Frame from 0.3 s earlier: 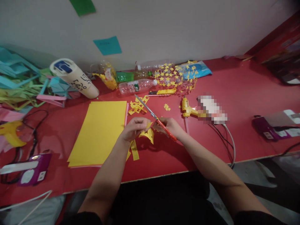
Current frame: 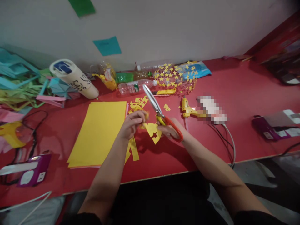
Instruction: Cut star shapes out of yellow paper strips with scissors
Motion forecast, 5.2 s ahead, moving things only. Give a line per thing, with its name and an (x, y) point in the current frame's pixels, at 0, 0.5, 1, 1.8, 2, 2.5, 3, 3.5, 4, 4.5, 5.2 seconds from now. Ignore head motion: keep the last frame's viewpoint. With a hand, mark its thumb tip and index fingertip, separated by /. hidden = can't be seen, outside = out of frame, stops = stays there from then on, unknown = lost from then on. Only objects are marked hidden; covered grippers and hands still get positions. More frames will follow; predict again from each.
red-handled scissors: (162, 116) (170, 110) (157, 125) (157, 126) stops
yellow paper strip with star cutouts: (152, 130) (155, 118) (130, 108) (130, 111) (130, 111) (130, 109) (131, 106) (132, 104) (131, 105) stops
left hand: (143, 119)/(142, 121) (154, 119)/(150, 124) (127, 109)/(126, 114) (128, 111)/(127, 115) (128, 111)/(127, 115) (128, 111)/(127, 114) (132, 109)/(133, 109) (131, 108)/(131, 110) (130, 109)/(130, 110) (129, 110)/(128, 111) (129, 110)/(128, 111)
right hand: (156, 128)/(159, 127) (158, 119)/(163, 121) (152, 134)/(162, 133) (153, 135)/(166, 134) (153, 134)/(165, 136) (153, 133)/(161, 138) (149, 132)/(159, 137) (149, 133)/(159, 137) stops

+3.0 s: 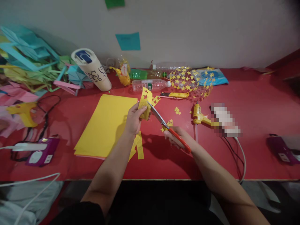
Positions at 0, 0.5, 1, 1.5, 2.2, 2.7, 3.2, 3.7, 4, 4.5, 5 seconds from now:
yellow paper strip with star cutouts: (145, 104) (147, 102) (145, 103) (145, 103) (145, 104) (144, 107) (145, 108) (146, 109) (146, 109) (147, 103) (153, 97)
left hand: (147, 106)/(146, 107) (145, 106)/(144, 107) (144, 106)/(143, 107) (143, 107)/(141, 108) (143, 107)/(141, 108) (144, 108)/(144, 112) (145, 108)/(145, 114) (147, 109)/(147, 115) (147, 109)/(147, 115) (143, 106)/(143, 109) (161, 121)/(159, 125)
right hand: (160, 133)/(168, 139) (160, 133)/(169, 139) (159, 135)/(168, 140) (158, 135)/(168, 140) (159, 135)/(170, 140) (162, 135)/(170, 139) (163, 135)/(168, 140) (159, 134)/(165, 141) (159, 134)/(166, 142) (160, 133)/(168, 140) (164, 128)/(169, 137)

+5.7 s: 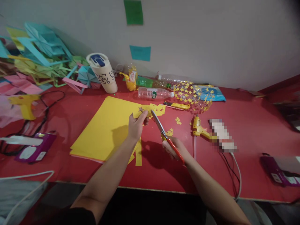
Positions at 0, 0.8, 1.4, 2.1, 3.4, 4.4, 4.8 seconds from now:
left hand: (147, 110)/(147, 116) (148, 112)/(147, 118) (148, 112)/(146, 119) (146, 113)/(143, 118) (151, 116)/(149, 120) (151, 116)/(150, 120) (149, 113)/(147, 119)

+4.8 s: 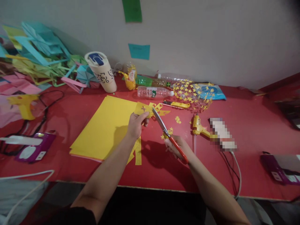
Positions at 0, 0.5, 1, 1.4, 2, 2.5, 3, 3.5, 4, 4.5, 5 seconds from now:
yellow paper strip with star cutouts: (148, 111) (145, 106) (145, 105) (146, 105) (146, 106) (147, 107) (144, 107) (148, 110) (148, 111) (148, 110) (149, 105)

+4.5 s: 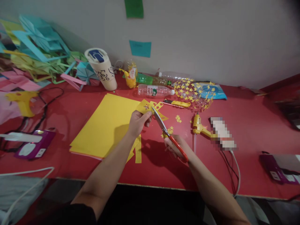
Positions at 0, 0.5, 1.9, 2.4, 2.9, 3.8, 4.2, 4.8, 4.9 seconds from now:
yellow paper strip with star cutouts: (148, 108) (149, 104) (153, 106) (153, 103) (152, 108) (151, 112) (153, 110) (156, 112) (156, 111)
left hand: (151, 112)/(150, 119) (147, 107)/(146, 113) (148, 110)/(148, 112) (148, 109)/(148, 110) (148, 113)/(148, 112) (149, 121)/(149, 120) (153, 119)/(152, 122) (151, 115)/(148, 119) (151, 116)/(148, 120)
right hand: (161, 139)/(168, 146) (162, 138)/(170, 145) (162, 139)/(168, 146) (164, 138)/(169, 147) (166, 140)/(171, 148) (164, 145)/(172, 150) stops

